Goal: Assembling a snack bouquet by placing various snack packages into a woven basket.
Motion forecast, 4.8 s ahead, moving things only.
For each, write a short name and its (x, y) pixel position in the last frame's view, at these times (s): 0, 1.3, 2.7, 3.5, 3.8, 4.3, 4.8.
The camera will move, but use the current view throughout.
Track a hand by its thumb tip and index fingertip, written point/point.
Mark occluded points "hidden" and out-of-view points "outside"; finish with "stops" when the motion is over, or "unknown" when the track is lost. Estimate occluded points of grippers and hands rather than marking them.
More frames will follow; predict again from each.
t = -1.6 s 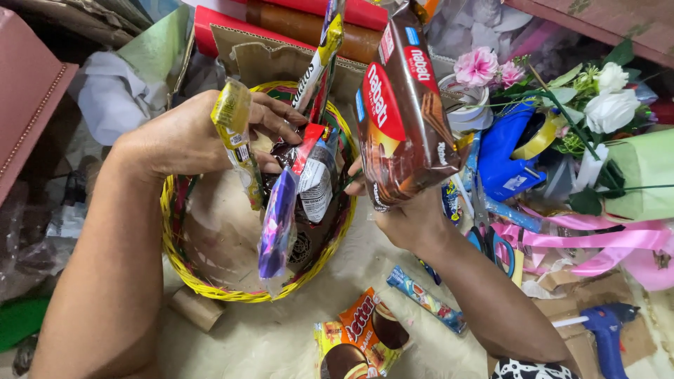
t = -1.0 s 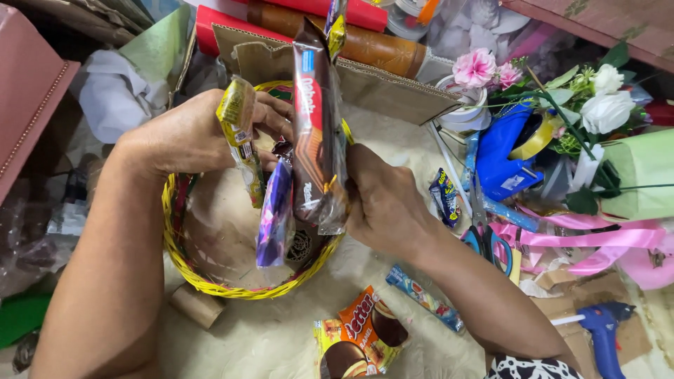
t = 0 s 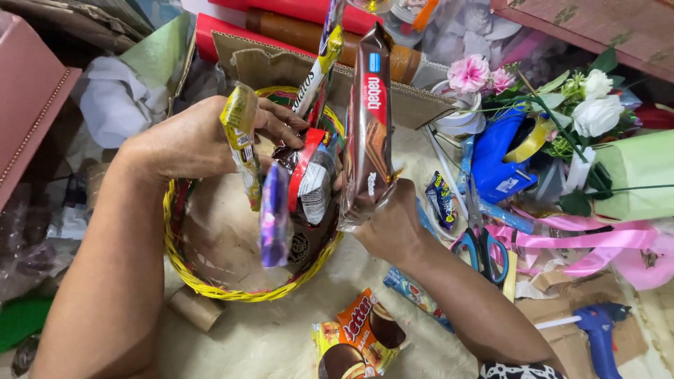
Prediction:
yellow woven basket with snacks: (258, 195) (258, 195) (251, 196) (261, 202) (292, 200) (307, 190) (295, 185)
brown Nabati wafer pack: (369, 126) (352, 154) (376, 164) (381, 156) (410, 118) (386, 72) (338, 53)
left hand: (278, 159)/(298, 147) (273, 161)/(296, 148) (284, 150)/(310, 140) (202, 142)/(198, 143) (214, 168)/(211, 129) (262, 230)/(257, 217) (277, 253)/(255, 256)
right hand: (355, 204)/(338, 189) (359, 204)/(350, 200) (368, 208)/(359, 193) (349, 230)/(356, 229) (367, 222)/(374, 201) (384, 197)/(388, 183) (388, 179)/(392, 169)

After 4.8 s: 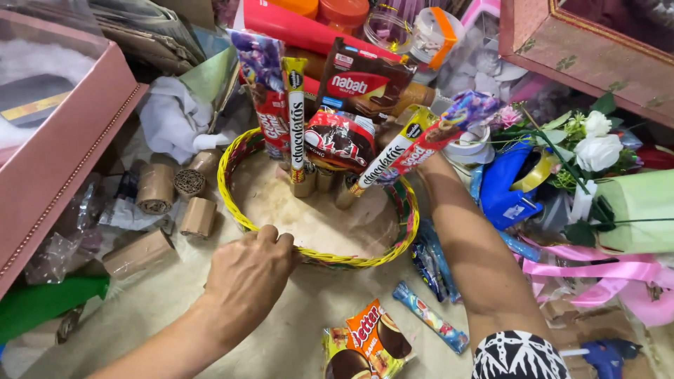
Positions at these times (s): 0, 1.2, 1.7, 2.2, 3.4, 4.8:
yellow woven basket with snacks: (318, 197) (333, 193) stops
left hand: (299, 255)/(278, 257) (248, 50)/(277, 84) (245, 46)/(308, 54) (233, 51)/(301, 108) (239, 157)/(235, 109) (373, 314)/(385, 278)
right hand: (402, 199)/(407, 190) (440, 95)/(396, 98) (437, 94)/(388, 103) (437, 95)/(391, 103) (481, 245)/(461, 218) (460, 283)/(445, 267)

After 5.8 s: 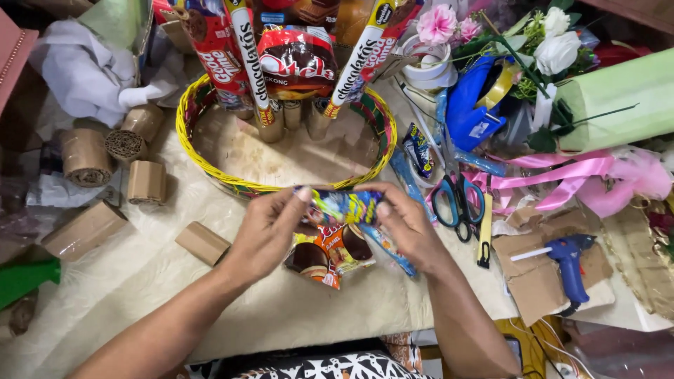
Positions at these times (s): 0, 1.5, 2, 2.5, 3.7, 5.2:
orange Better biscuit packet: (312, 260) (320, 266) (309, 260) (284, 239) (310, 249) (299, 240)
blue Glow vanilla packet: (342, 206) (344, 271) stops
light blue candy stick packet: (391, 251) (391, 251) (391, 251) (391, 251) (417, 223) (389, 262)
light blue candy stick packet: (408, 181) (408, 181) (408, 181) (408, 181) (415, 174) (392, 245)
left hand: (306, 188)/(324, 210) (316, 289)/(322, 227) (299, 288)/(300, 231) (275, 280)/(287, 199) (303, 279)/(308, 218) (295, 270)/(297, 211)

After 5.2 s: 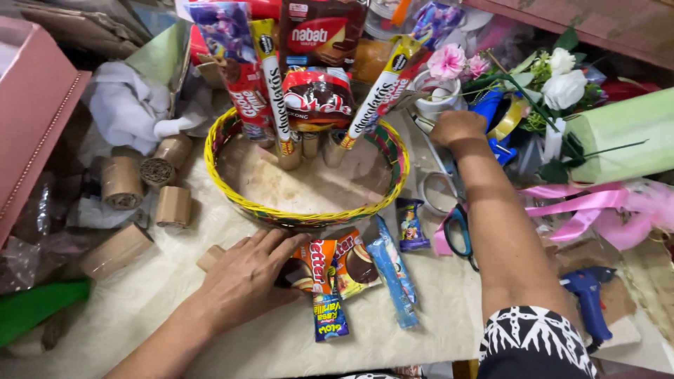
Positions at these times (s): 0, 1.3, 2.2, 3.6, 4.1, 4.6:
blue Glow vanilla packet: (412, 224) (412, 224) (403, 245) (397, 227) stops
left hand: (302, 296)/(306, 237) (312, 289)/(318, 238) (379, 296)/(373, 228) unknown
right hand: (439, 135)/(444, 130) (404, 212)/(414, 201) (415, 235)/(420, 217) (401, 201)/(412, 217) (399, 199)/(404, 213) (400, 201)/(402, 212)

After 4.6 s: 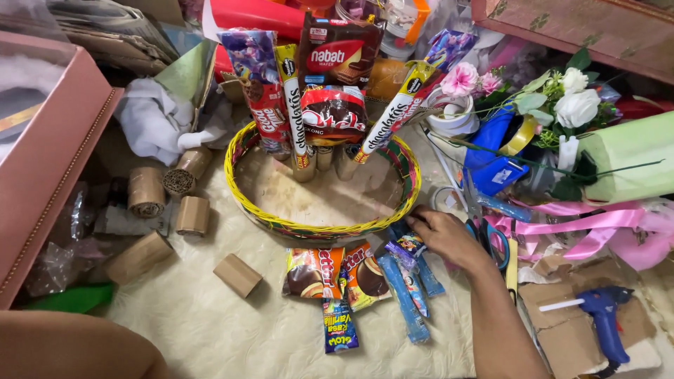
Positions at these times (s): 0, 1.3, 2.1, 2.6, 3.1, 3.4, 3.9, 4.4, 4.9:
blue Glow vanilla packet: (406, 244) (401, 252) (409, 252) (386, 266) (369, 263) (351, 226) (324, 210) (319, 212) (389, 257)
right hand: (408, 217)/(410, 228) (406, 219)/(408, 227) (414, 217)/(416, 226) (404, 232)/(400, 239) (383, 267)/(364, 242) (375, 232)/(364, 205) (378, 218)/(364, 189) (344, 195)/(333, 185) (399, 230)/(388, 231)

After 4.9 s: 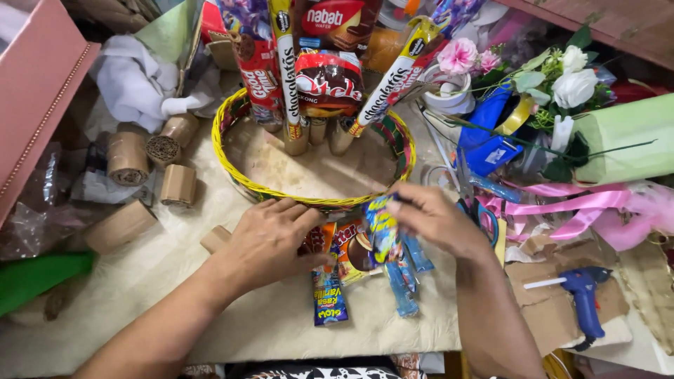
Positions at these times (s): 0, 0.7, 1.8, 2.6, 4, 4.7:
orange Better biscuit packet: (314, 242) (312, 232) (299, 260) stops
orange Better biscuit packet: (357, 252) (357, 252) (356, 256) (405, 209) (395, 224) (397, 194)
blue Glow vanilla packet: (383, 226) (407, 233) (427, 221) stops
brown cardboard roll: (128, 158) (128, 158) (128, 158) hidden (302, 154) (322, 166)
left hand: (332, 254)/(321, 222) (324, 259)/(307, 215) (313, 268)/(311, 237) (187, 153)/(152, 148) (318, 165)/(309, 142) (313, 166)/(319, 163)
right hand: (393, 204)/(381, 205) (409, 212)/(402, 213) (359, 262)/(363, 233) (415, 188)/(413, 174) (395, 205)/(386, 194) (407, 179)/(400, 161)

